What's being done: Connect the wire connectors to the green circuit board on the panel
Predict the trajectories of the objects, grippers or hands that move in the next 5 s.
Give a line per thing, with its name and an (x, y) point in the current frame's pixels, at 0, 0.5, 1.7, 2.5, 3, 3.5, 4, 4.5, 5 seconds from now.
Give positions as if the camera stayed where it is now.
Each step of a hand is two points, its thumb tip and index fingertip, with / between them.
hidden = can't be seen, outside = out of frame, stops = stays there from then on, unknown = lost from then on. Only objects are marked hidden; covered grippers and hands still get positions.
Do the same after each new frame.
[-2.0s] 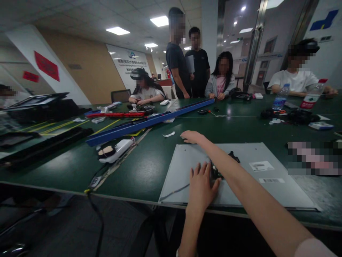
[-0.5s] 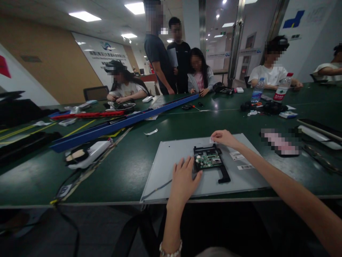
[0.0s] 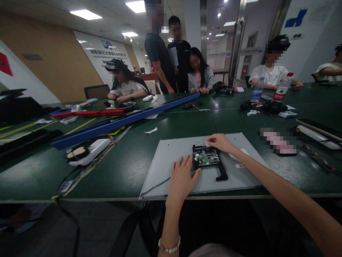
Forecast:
long white tape strip: (151, 131) (151, 131) (153, 132) (180, 170) (182, 171) (182, 170) (182, 170) (183, 172) (183, 173)
left hand: (198, 169)/(193, 156) (198, 169)/(193, 156) (151, 133)/(150, 134) (175, 166)/(176, 162) (178, 171)/(181, 165) (180, 172)/(183, 167) (180, 174)/(181, 167) (182, 177)/(181, 167) (182, 178)/(181, 168)
right hand: (209, 143)/(207, 143) (209, 146)/(207, 146) (214, 139)/(211, 141) (201, 178)/(193, 174) (190, 189)/(183, 180) (190, 189)/(183, 178) (190, 190)/(183, 179) (193, 190)/(184, 183) (193, 190)/(184, 184)

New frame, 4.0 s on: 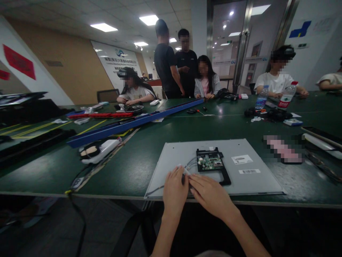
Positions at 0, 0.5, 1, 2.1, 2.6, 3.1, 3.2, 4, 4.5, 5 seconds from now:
gray metal display panel: (211, 166) (211, 166) (211, 166) (211, 166) (211, 166) (211, 166) (211, 166) (194, 164) (168, 158) (164, 157)
green circuit board in black bracket with wires: (210, 161) (210, 161) (210, 161) (210, 161) (210, 161) (210, 161) (210, 161) (210, 161) (210, 161) (166, 153)
long white tape strip: (186, 171) (187, 174) (188, 175) (188, 175) (188, 174) (188, 172) (141, 160) stops
left hand: (185, 176)/(186, 169) (186, 178)/(186, 169) (187, 180)/(185, 169) (186, 179)/(185, 169) (187, 179)/(186, 170) (187, 178)/(183, 165) (187, 178)/(182, 164) (190, 187)/(189, 176) (191, 185)/(187, 172) (173, 167)/(163, 154)
right hand: (194, 191)/(187, 180) (197, 191)/(189, 184) (197, 192)/(189, 185) (197, 190)/(190, 185) (198, 190)/(190, 183) (200, 190)/(191, 183) (212, 186)/(203, 177) (232, 179)/(231, 167) (193, 182)/(193, 166) (187, 179)/(188, 165)

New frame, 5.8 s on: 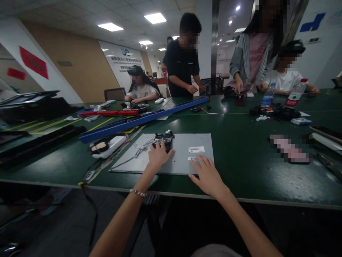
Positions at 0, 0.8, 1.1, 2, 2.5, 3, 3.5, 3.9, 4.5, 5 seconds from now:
gray metal display panel: (168, 153) (168, 153) (168, 153) (171, 155) (174, 156) (181, 157) (194, 160) (205, 161) (211, 160) (212, 160)
long white tape strip: (143, 148) (144, 140) (157, 122) (164, 129) stops
left hand: (173, 149)/(163, 142) (144, 141)/(143, 144) (160, 127)/(161, 128) (140, 144)/(139, 143) (136, 142)/(137, 142) (138, 144)/(140, 142) (151, 147)/(151, 144) (164, 152)/(162, 146) (176, 158)/(172, 148) (179, 159)/(175, 150)
right hand: (191, 175)/(193, 161) (191, 175)/(192, 162) (191, 175)/(192, 162) (199, 178)/(196, 165) (211, 161)/(211, 152) (224, 159)/(222, 150) (237, 161)/(235, 153) (244, 162)/(244, 152) (246, 163)/(247, 151) (243, 166)/(242, 156)

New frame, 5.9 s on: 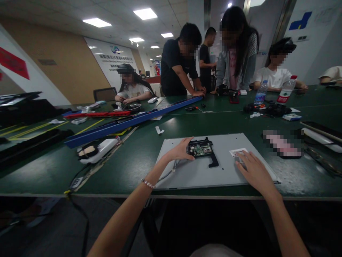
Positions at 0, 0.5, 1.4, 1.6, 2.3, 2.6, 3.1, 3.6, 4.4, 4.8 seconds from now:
green circuit board in black bracket with wires: (200, 150) (207, 155) stops
short white tape piece: (162, 131) (162, 131) hidden hidden hidden hidden (186, 136) (231, 154) (231, 141) (212, 141)
left hand: (194, 160)/(194, 137) (197, 163)/(197, 140) (161, 131)/(163, 132) (160, 131)/(162, 132) (175, 137)/(178, 137) (176, 139)/(178, 140) (184, 138)/(186, 135) (208, 151)/(214, 142) (210, 165)/(210, 152) (211, 166)/(212, 155)
right hand: (238, 164)/(237, 155) (238, 164)/(237, 155) (237, 164)/(236, 155) (237, 164)/(236, 155) (237, 165)/(236, 155) (237, 165)/(236, 155) (238, 165)/(236, 156) (223, 154)/(219, 145) (227, 141)/(223, 141) (213, 141)/(210, 142)

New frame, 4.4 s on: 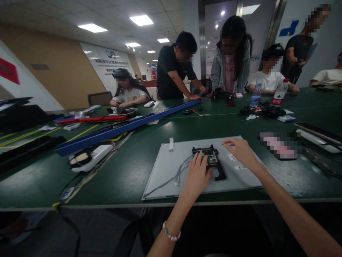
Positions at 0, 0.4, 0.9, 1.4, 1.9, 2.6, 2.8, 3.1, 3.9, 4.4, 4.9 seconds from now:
short white tape piece: (230, 145) (211, 145) (211, 147) (212, 147) (213, 147) hidden hidden hidden hidden hidden hidden
long white tape strip: (171, 144) (171, 144) (171, 144) (171, 144) (171, 143) (172, 142) (182, 153) (186, 165) (184, 168) stops
left hand: (209, 170)/(208, 157) (210, 170)/(211, 159) (209, 171)/(211, 160) (208, 170)/(208, 157) (172, 141)/(174, 134) (170, 138)/(172, 136) (177, 145)/(177, 144) (182, 155)/(183, 155) (183, 168)/(186, 165) (185, 171)/(186, 166) (185, 172)/(186, 165)
right hand: (225, 145)/(222, 145) (212, 145)/(209, 145) (211, 149)/(209, 149) (210, 149)/(207, 149) (215, 140)/(211, 141) (214, 142)/(209, 142) (211, 144)/(206, 144) (198, 167)/(190, 164) (190, 186)/(184, 184) (189, 188)/(185, 185) (191, 188)/(187, 187)

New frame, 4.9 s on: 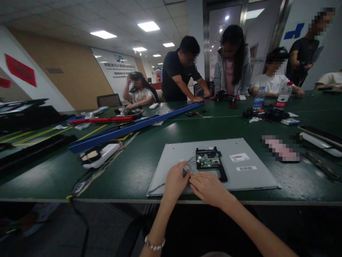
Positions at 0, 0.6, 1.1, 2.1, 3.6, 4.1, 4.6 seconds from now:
gray metal display panel: (209, 166) (209, 166) (209, 166) (187, 162) (162, 158) stops
long white tape strip: (187, 168) (187, 168) (141, 158) stops
left hand: (188, 171)/(189, 164) (188, 171)/(186, 159) (185, 167)/(182, 156) (181, 167)/(178, 156) (177, 168)/(177, 160) (178, 168)/(178, 161) (170, 170)/(169, 161)
right hand: (193, 186)/(189, 184) (248, 166)/(243, 158) (256, 174)/(251, 163) (227, 171)/(226, 162) (192, 174)/(188, 171) (192, 186)/(190, 175) (192, 186)/(190, 174)

